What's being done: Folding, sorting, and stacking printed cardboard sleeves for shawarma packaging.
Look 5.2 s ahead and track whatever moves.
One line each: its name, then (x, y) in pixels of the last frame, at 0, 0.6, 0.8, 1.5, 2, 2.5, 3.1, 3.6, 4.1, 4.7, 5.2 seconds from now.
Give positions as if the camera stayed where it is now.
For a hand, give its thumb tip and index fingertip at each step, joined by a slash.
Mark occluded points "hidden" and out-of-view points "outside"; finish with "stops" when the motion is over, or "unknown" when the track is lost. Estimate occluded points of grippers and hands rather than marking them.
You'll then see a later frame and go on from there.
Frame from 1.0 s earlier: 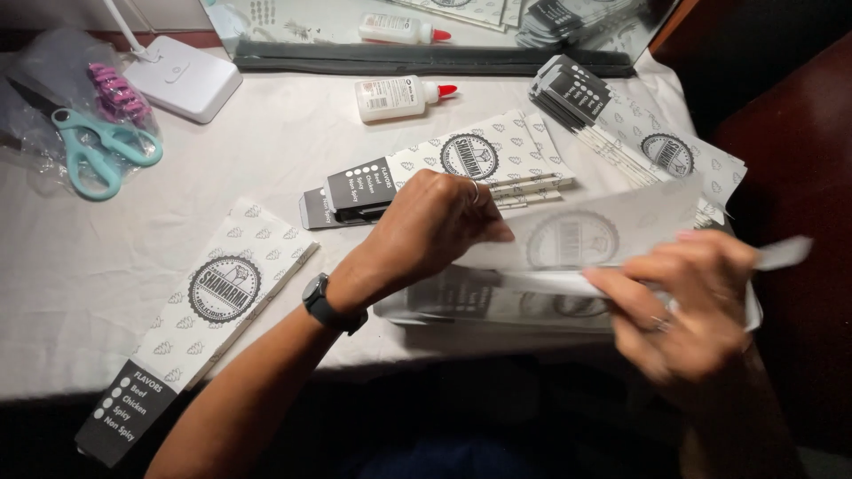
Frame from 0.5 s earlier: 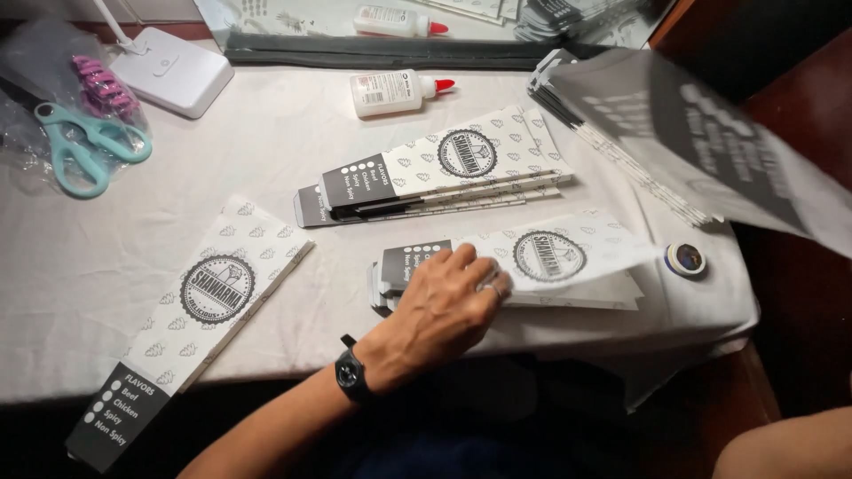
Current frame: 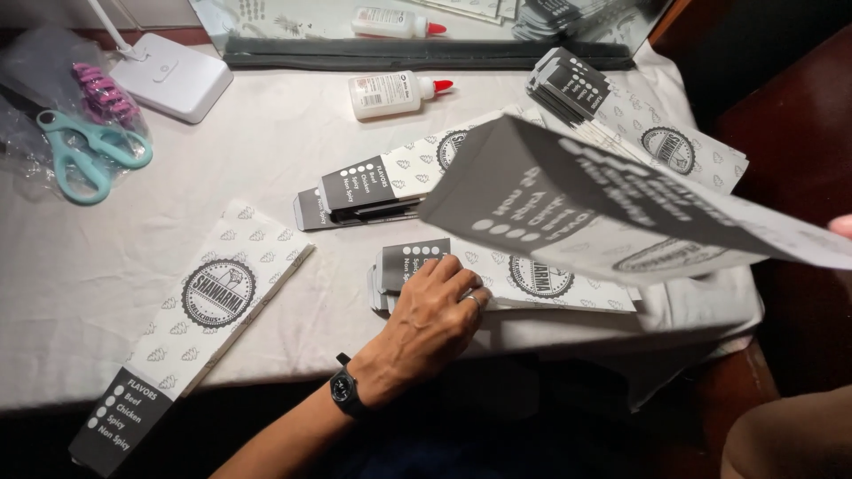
printed shawarma sleeve: (639, 213) (534, 267) (515, 269) (511, 261) (519, 263) (519, 263) (519, 263) (519, 263) (519, 263) hidden hidden
printed shawarma sleeve: (194, 330) (194, 330) (194, 330) (194, 330) (194, 330) (194, 330) (194, 330) (202, 338) (377, 337) (300, 315) (456, 252)
printed shawarma sleeve: hidden hidden hidden hidden hidden hidden hidden hidden hidden (516, 258) (538, 284)
left hand: (472, 288)/(476, 297) (490, 330)/(482, 326) (490, 321)/(455, 325) (453, 314)/(472, 245) (490, 294)/(488, 236) (481, 299)/(479, 241) (440, 298)/(426, 231) (234, 358)/(171, 285) (375, 379)/(379, 288) (297, 360)/(287, 259) (448, 304)/(463, 197)
right hand: (793, 267)/(796, 234) (573, 263)/(552, 256) (539, 312)/(531, 285) (560, 322)/(514, 222) (532, 297)/(513, 234) (504, 298)/(502, 233) (568, 278)/(593, 216) (637, 277)/(649, 213) (515, 303)/(519, 254) (628, 257)/(630, 232) (647, 256)/(638, 244)

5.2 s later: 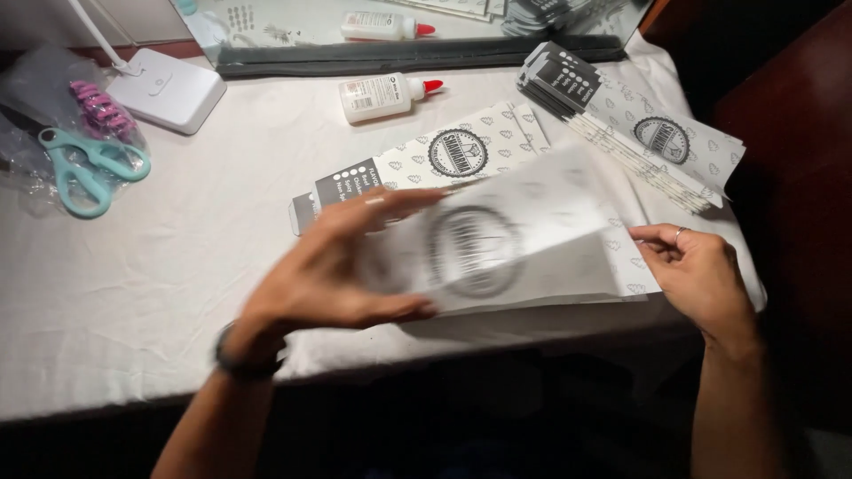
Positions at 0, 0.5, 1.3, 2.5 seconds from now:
printed shawarma sleeve: (433, 255) (519, 258) (511, 259) (506, 260)
left hand: (431, 307)/(442, 200) (517, 334)/(518, 205) (486, 323)/(485, 220) (484, 299)/(491, 249)
right hand: (640, 250)/(631, 238) (639, 259)/(648, 212) (563, 323)/(527, 208) (490, 273)/(488, 234)

